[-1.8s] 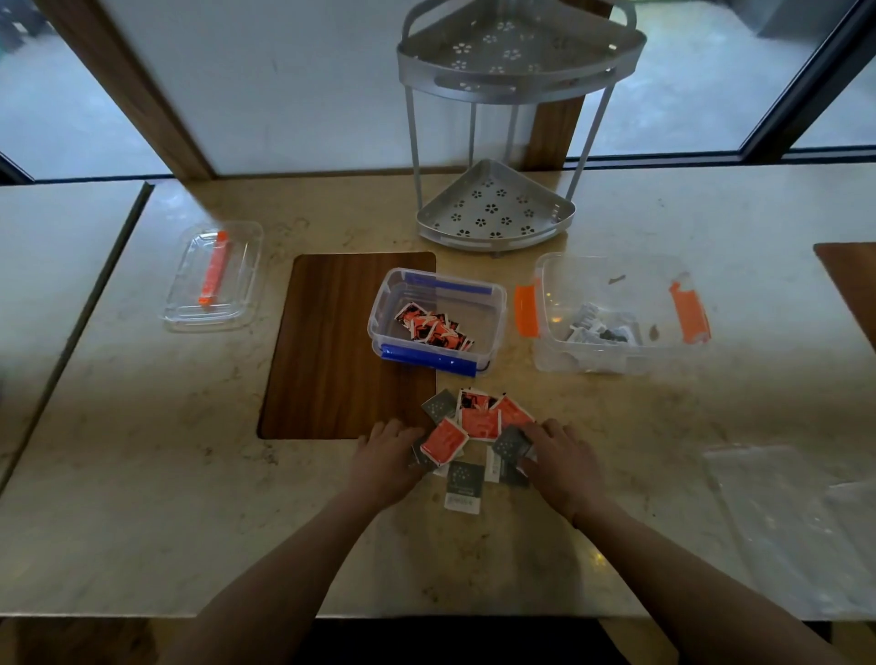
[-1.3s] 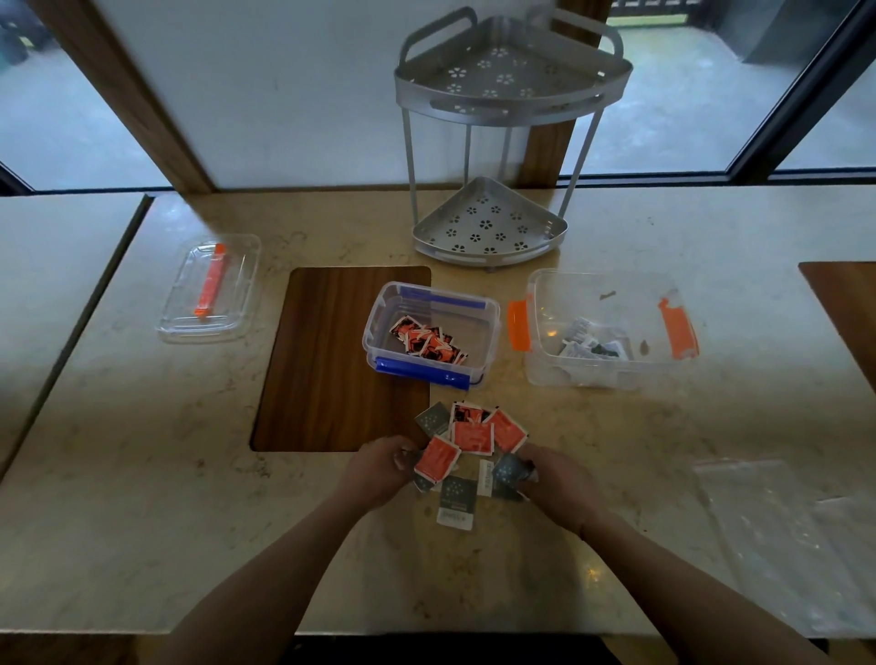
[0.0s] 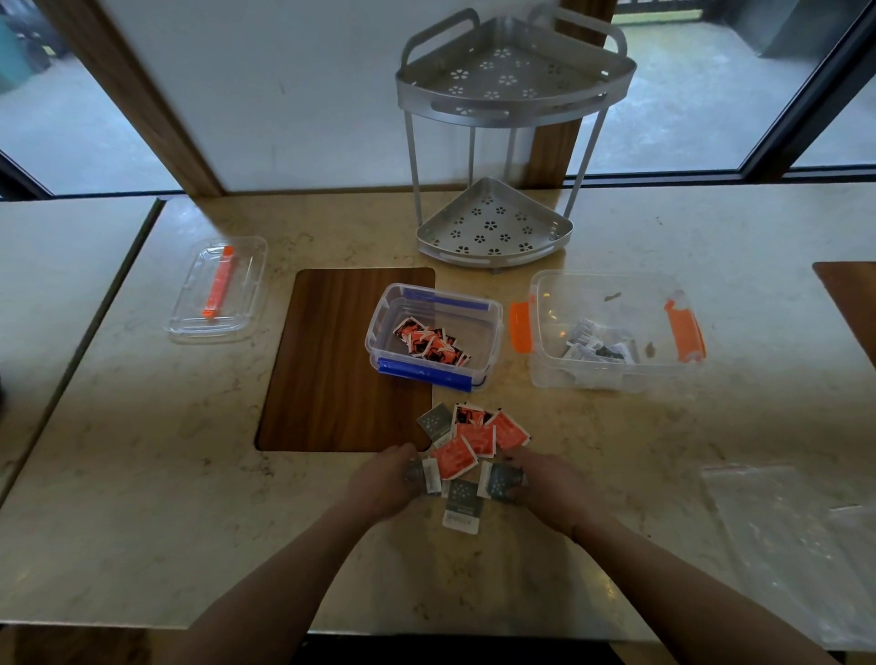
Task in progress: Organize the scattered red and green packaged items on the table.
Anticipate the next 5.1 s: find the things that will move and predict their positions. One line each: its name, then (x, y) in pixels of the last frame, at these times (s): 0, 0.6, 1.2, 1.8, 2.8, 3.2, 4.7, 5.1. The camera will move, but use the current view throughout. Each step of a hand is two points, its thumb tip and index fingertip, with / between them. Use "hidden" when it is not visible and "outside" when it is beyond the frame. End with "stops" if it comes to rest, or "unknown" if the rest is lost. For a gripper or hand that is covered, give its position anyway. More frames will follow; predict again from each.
green and white packets: (424, 476) (422, 472) (455, 496) (451, 500) (369, 455) (370, 454) (586, 322) (580, 321)
green and white packets: (501, 480) (505, 473) (522, 478) (517, 472) (426, 428) (426, 428) (675, 311) (627, 310)
left hand: (434, 479)/(423, 466) (430, 469)/(415, 462) (459, 506)/(458, 496) (460, 498)/(447, 492) (369, 465)/(366, 431) (372, 462)/(370, 433) (583, 310)/(586, 294) (582, 314)/(583, 304)
right hand: (500, 482)/(497, 453) (498, 475)/(504, 462) (529, 483)/(522, 469) (517, 476)/(512, 460) (429, 412)/(432, 411) (435, 414)/(431, 409) (674, 321)/(675, 306) (630, 313)/(629, 307)

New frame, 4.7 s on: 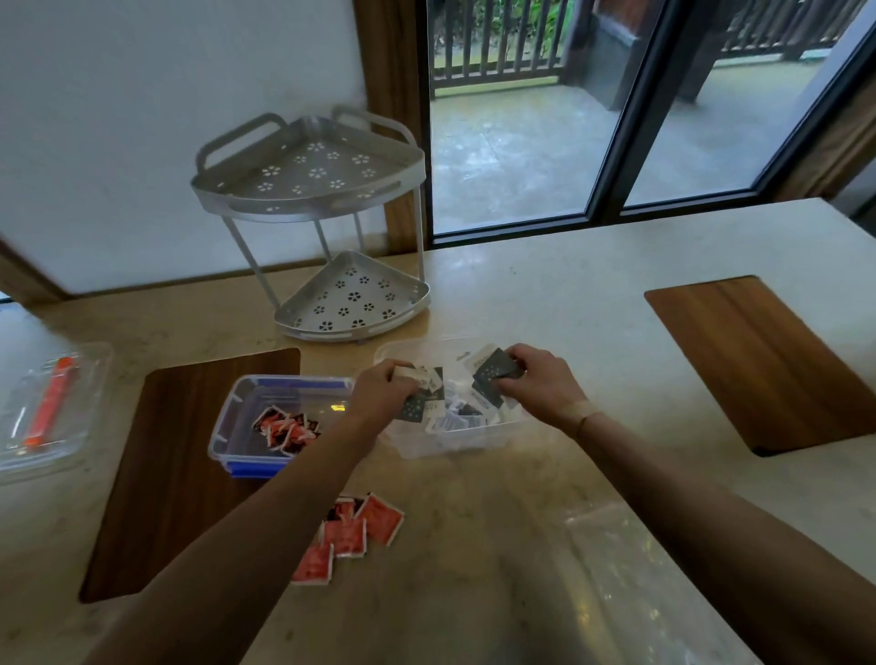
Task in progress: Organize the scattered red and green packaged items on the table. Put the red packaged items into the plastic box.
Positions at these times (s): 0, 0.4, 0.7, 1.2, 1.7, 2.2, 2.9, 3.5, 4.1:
green and white packets: (419, 395) (426, 391) (429, 421) (439, 421) (432, 411) stops
green and white packets: (494, 373) (464, 374) (462, 398) stops
red packets: (381, 518) (381, 518) (381, 518) (381, 518) (381, 518) (381, 518) (381, 518) (374, 517) (400, 524)
left hand: (413, 384)/(416, 367) (425, 383)/(428, 371) (436, 397)/(437, 394) (436, 409)/(443, 381) (425, 395)/(429, 372) (317, 459)/(326, 446) (296, 546)/(304, 529) (312, 559)/(308, 538) (317, 555)/(323, 541)
right hand: (495, 382)/(497, 366) (466, 376)/(469, 369) (462, 392)/(464, 392) (466, 392)/(461, 386) (461, 390)/(447, 369) (364, 461)/(358, 446) (371, 526)/(379, 509) (364, 519)/(377, 502) (396, 519)/(399, 517)

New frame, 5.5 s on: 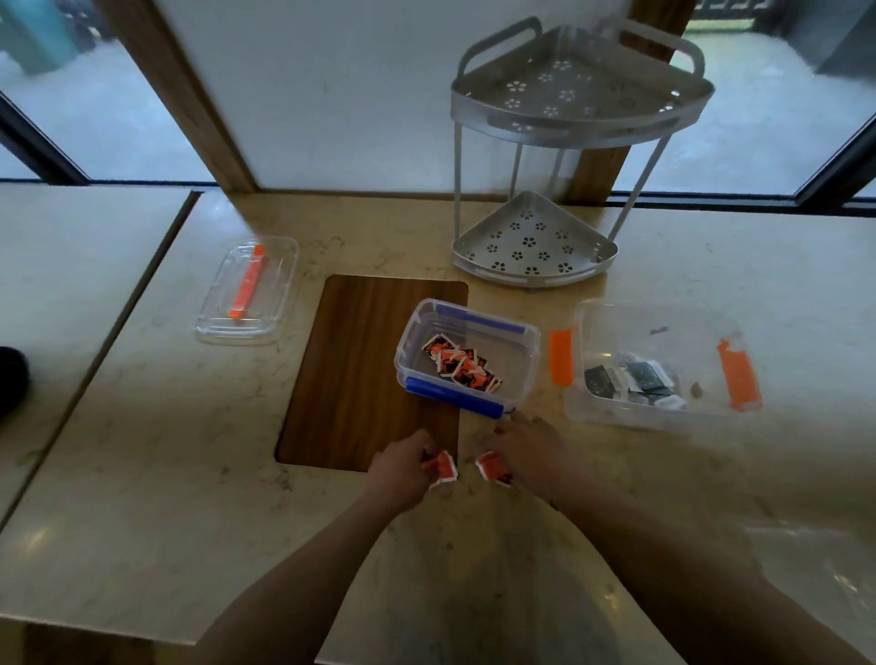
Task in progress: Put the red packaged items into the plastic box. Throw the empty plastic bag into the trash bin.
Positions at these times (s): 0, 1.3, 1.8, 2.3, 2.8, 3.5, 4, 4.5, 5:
red packets: (441, 468) (498, 464) (437, 389) (445, 344) (459, 363) stops
red packets: (493, 468) (547, 467) (499, 401) (480, 359) (480, 372) (494, 372) stops
left hand: (440, 462)/(439, 459) (501, 460)/(498, 452) (438, 393)/(439, 373) (442, 339)/(447, 328) (453, 350)/(455, 346) (463, 354)/(464, 324) (488, 384)/(482, 326) (617, 538)/(606, 446) outside
right hand: (497, 460)/(480, 443) (543, 461)/(546, 457) (492, 401)/(502, 396) (488, 353)/(488, 347) (481, 356)/(487, 360) (481, 353)/(491, 320) (529, 392)/(557, 332) (720, 572)/(761, 479) outside

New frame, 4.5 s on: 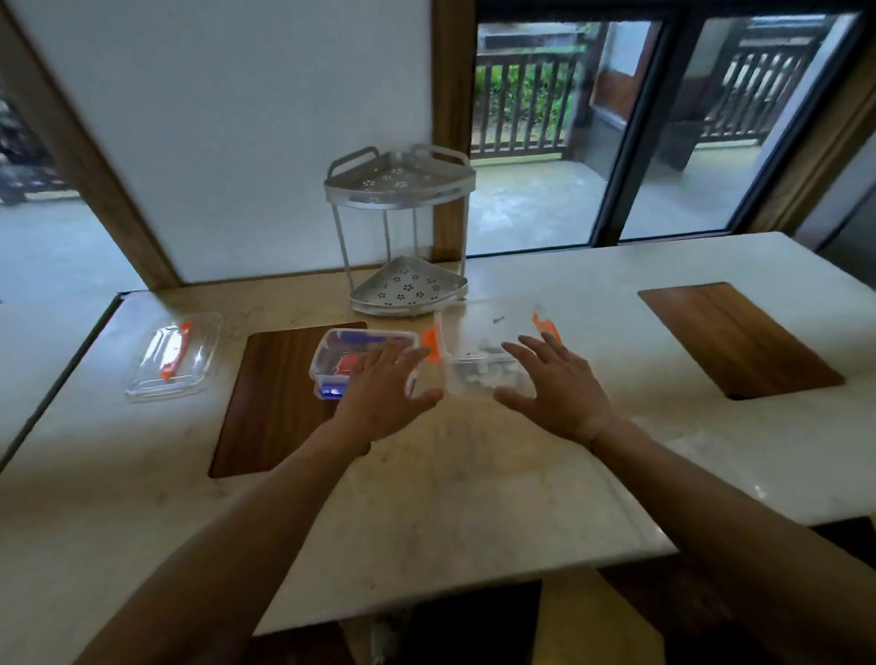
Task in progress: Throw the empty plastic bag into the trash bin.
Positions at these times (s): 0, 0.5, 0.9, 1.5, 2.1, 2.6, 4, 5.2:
large clear plastic bag: (691, 463) (691, 463) (691, 463) (691, 463) (629, 477) (623, 476) outside outside
small clear plastic bag: (700, 469) (700, 469) (700, 469) (700, 469) (704, 476) (719, 479) outside outside
left hand: (448, 393)/(436, 348) (650, 478)/(628, 420) (704, 480)/(688, 432) (655, 431)/(657, 400) (637, 427)/(649, 418) (634, 421)/(647, 418) outside outside
right hand: (504, 393)/(515, 340) (754, 510)/(769, 450) (827, 528)/(843, 476) (763, 473)/(765, 448) (730, 476)/(738, 450) (763, 485)/(751, 474) outside outside

